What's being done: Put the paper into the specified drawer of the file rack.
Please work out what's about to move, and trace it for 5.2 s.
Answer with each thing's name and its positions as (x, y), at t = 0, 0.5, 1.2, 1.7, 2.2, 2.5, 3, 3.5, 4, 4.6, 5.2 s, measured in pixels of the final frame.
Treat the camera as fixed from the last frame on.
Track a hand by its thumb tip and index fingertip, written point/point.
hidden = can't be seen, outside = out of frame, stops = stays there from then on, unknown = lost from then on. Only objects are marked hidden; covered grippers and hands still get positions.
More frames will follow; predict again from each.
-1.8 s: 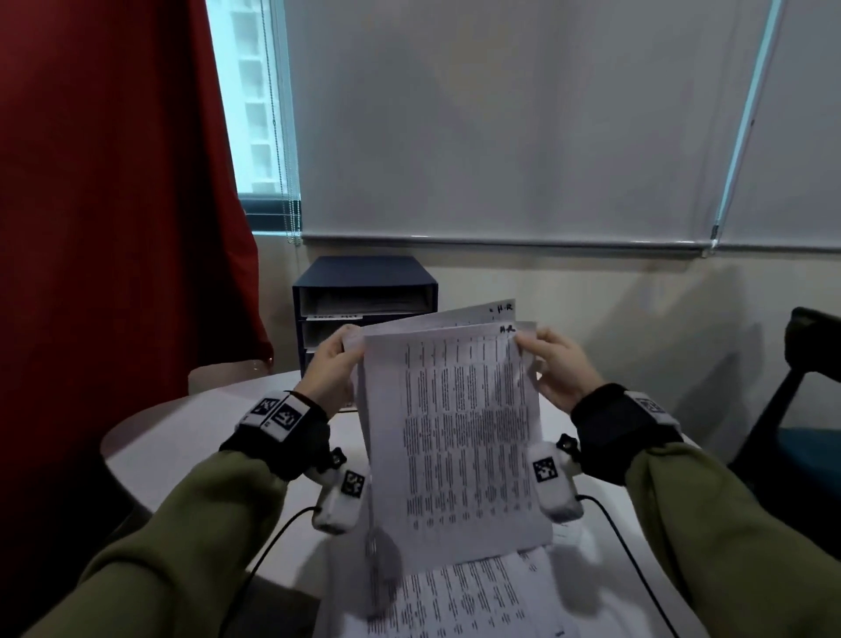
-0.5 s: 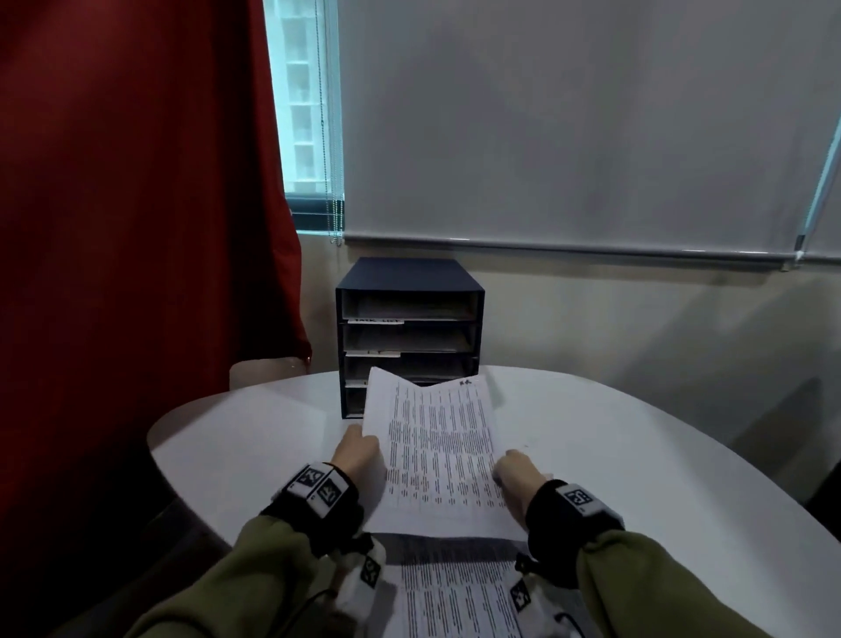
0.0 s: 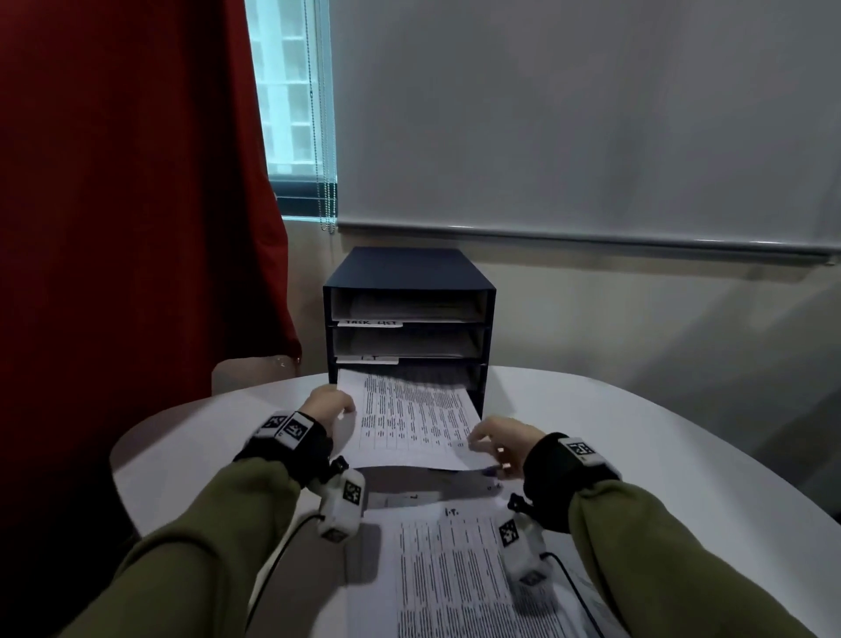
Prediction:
printed sheets marked H.R.: (410, 414) (410, 382) hidden hidden hidden hidden hidden hidden hidden hidden hidden
printed sheets marked I.T.: (453, 585) (453, 585) (453, 585) (483, 613) outside outside (493, 592) (493, 436) (448, 438) (415, 371) (412, 342)
left hand: (348, 412)/(352, 409) (358, 390)/(356, 387) (398, 518)/(401, 504) (424, 523)/(418, 519) (363, 551)/(388, 541) (388, 565)/(394, 552) (425, 476)/(422, 478) (413, 383)/(406, 361) (371, 475)/(387, 450) (353, 375)/(357, 375) (369, 387)/(378, 381)
right hand: (475, 444)/(476, 443) (463, 400)/(459, 397) (544, 532)/(540, 537) (553, 557)/(560, 548) (562, 565)/(566, 555) (541, 554)/(546, 542) (572, 533)/(572, 520) (573, 377)/(568, 375) (525, 493)/(512, 465) (493, 408)/(478, 404) (475, 397)/(466, 396)

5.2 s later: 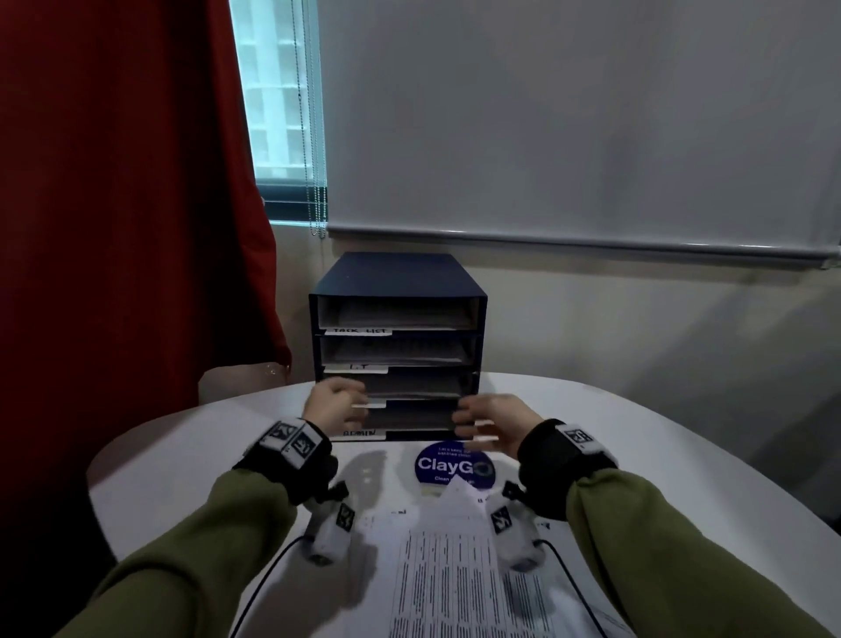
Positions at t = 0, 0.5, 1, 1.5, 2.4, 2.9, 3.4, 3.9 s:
printed sheet marked Task List: (449, 585) (449, 585) (471, 621) (477, 620) (448, 635) (445, 617) (473, 588) (425, 491)
printed sheet marked Task List: hidden hidden hidden hidden (560, 550) (550, 523) (570, 470) (611, 478)
left hand: (357, 399)/(366, 392) (390, 521)/(403, 500) (410, 573)/(405, 565) (373, 510)/(378, 514) (343, 589)/(351, 563) (352, 573)/(353, 528) (391, 591)/(388, 531) (375, 412)/(381, 410)
right hand: (467, 408)/(458, 407) (574, 565)/(561, 557) (568, 605)/(574, 593) (566, 587)/(571, 574) (609, 632)/(605, 616) (569, 509)/(568, 513) (632, 427)/(641, 433) (685, 330)/(696, 341)

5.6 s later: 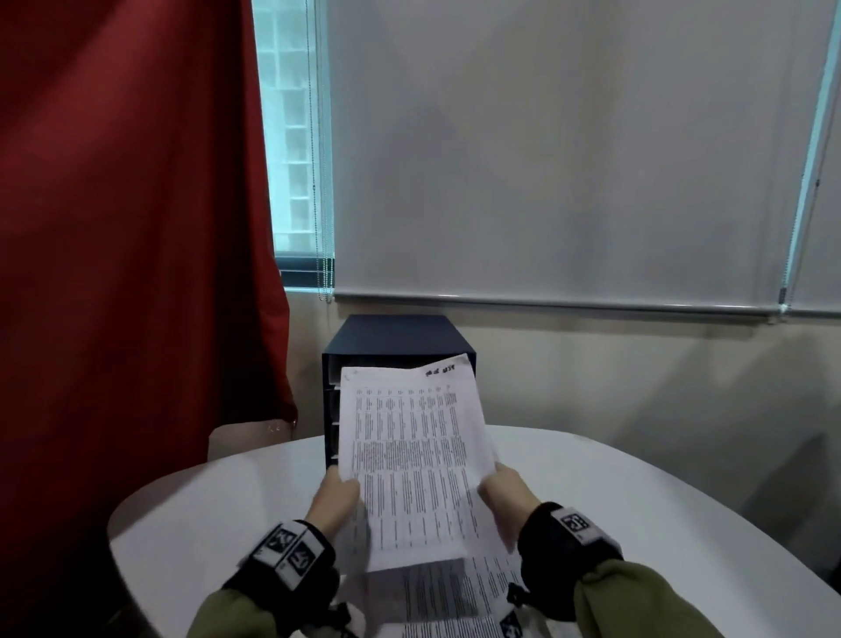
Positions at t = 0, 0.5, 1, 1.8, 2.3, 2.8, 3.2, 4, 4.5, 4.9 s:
printed sheet marked Task List: (415, 463) (400, 393) (404, 370) (408, 373) hidden hidden hidden hidden hidden hidden
printed sheet marked Admin: (434, 599) (434, 599) (434, 599) outside (435, 551) (402, 529) (392, 520) (392, 521) (407, 489) (403, 468)
left hand: (351, 491)/(360, 478) (344, 402)/(342, 397) (352, 381)/(359, 377) (388, 530)/(400, 535) (383, 531)/(378, 536) (344, 539)/(334, 543) (326, 510)/(320, 514) (328, 519)/(325, 526) (372, 482)/(356, 489) (373, 472)/(375, 471)
right hand: (492, 494)/(476, 481) (471, 428)/(465, 428) (447, 390)/(442, 382) (536, 535)/(530, 533) (500, 547)/(502, 543) (453, 518)/(452, 509) (463, 521)/(458, 512) (453, 500)/(451, 495) (467, 496)/(459, 498) (447, 454)/(442, 471)

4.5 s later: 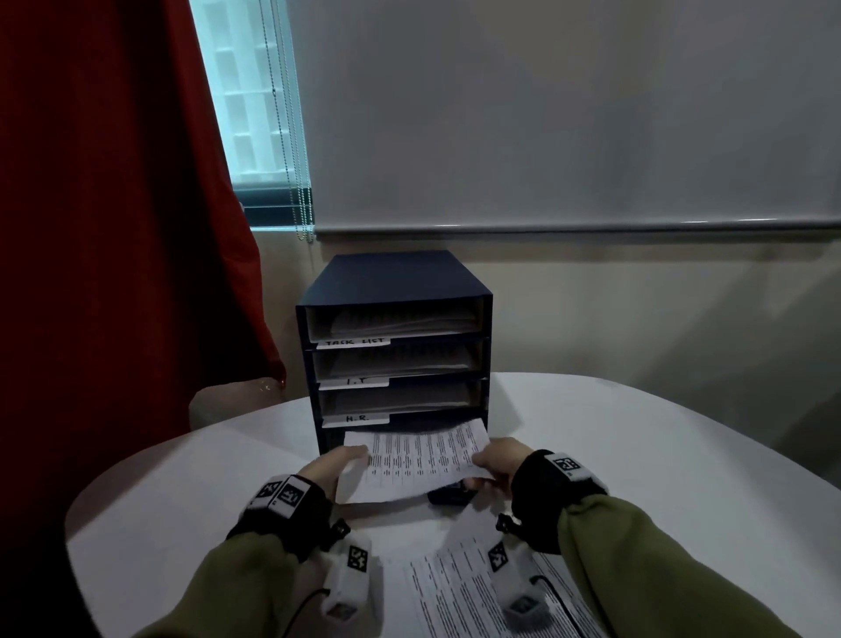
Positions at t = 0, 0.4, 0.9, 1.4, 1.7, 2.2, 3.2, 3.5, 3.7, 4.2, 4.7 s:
printed sheet marked Admin: (414, 458) (408, 434) (411, 433) hidden hidden hidden hidden hidden hidden hidden hidden
printed sheet marked H.R.: (467, 599) (467, 599) (467, 599) (506, 613) (449, 482) (411, 454) (404, 396) hidden hidden hidden hidden
printed sheet marked I.T.: hidden hidden hidden hidden (511, 606) (511, 606) (511, 606) (562, 630) (546, 597) (442, 463) (416, 395)
left hand: (372, 454)/(355, 459) (373, 441)/(376, 439) (386, 467)/(392, 461) (409, 484)/(409, 487) (385, 463)/(383, 481) (368, 462)/(366, 469) (407, 458)/(411, 453) (465, 567)/(462, 549) (469, 538)/(468, 529) (365, 432)/(366, 439) (380, 422)/(386, 431)
right hand: (486, 465)/(476, 466) (460, 415)/(454, 435) (513, 471)/(509, 478) (574, 577)/(587, 575) (527, 503)/(528, 500) (481, 460)/(480, 458) (522, 463)/(519, 470) (611, 551)/(626, 557) (624, 571)/(628, 558) (532, 463)/(537, 471) (492, 381)/(492, 381)

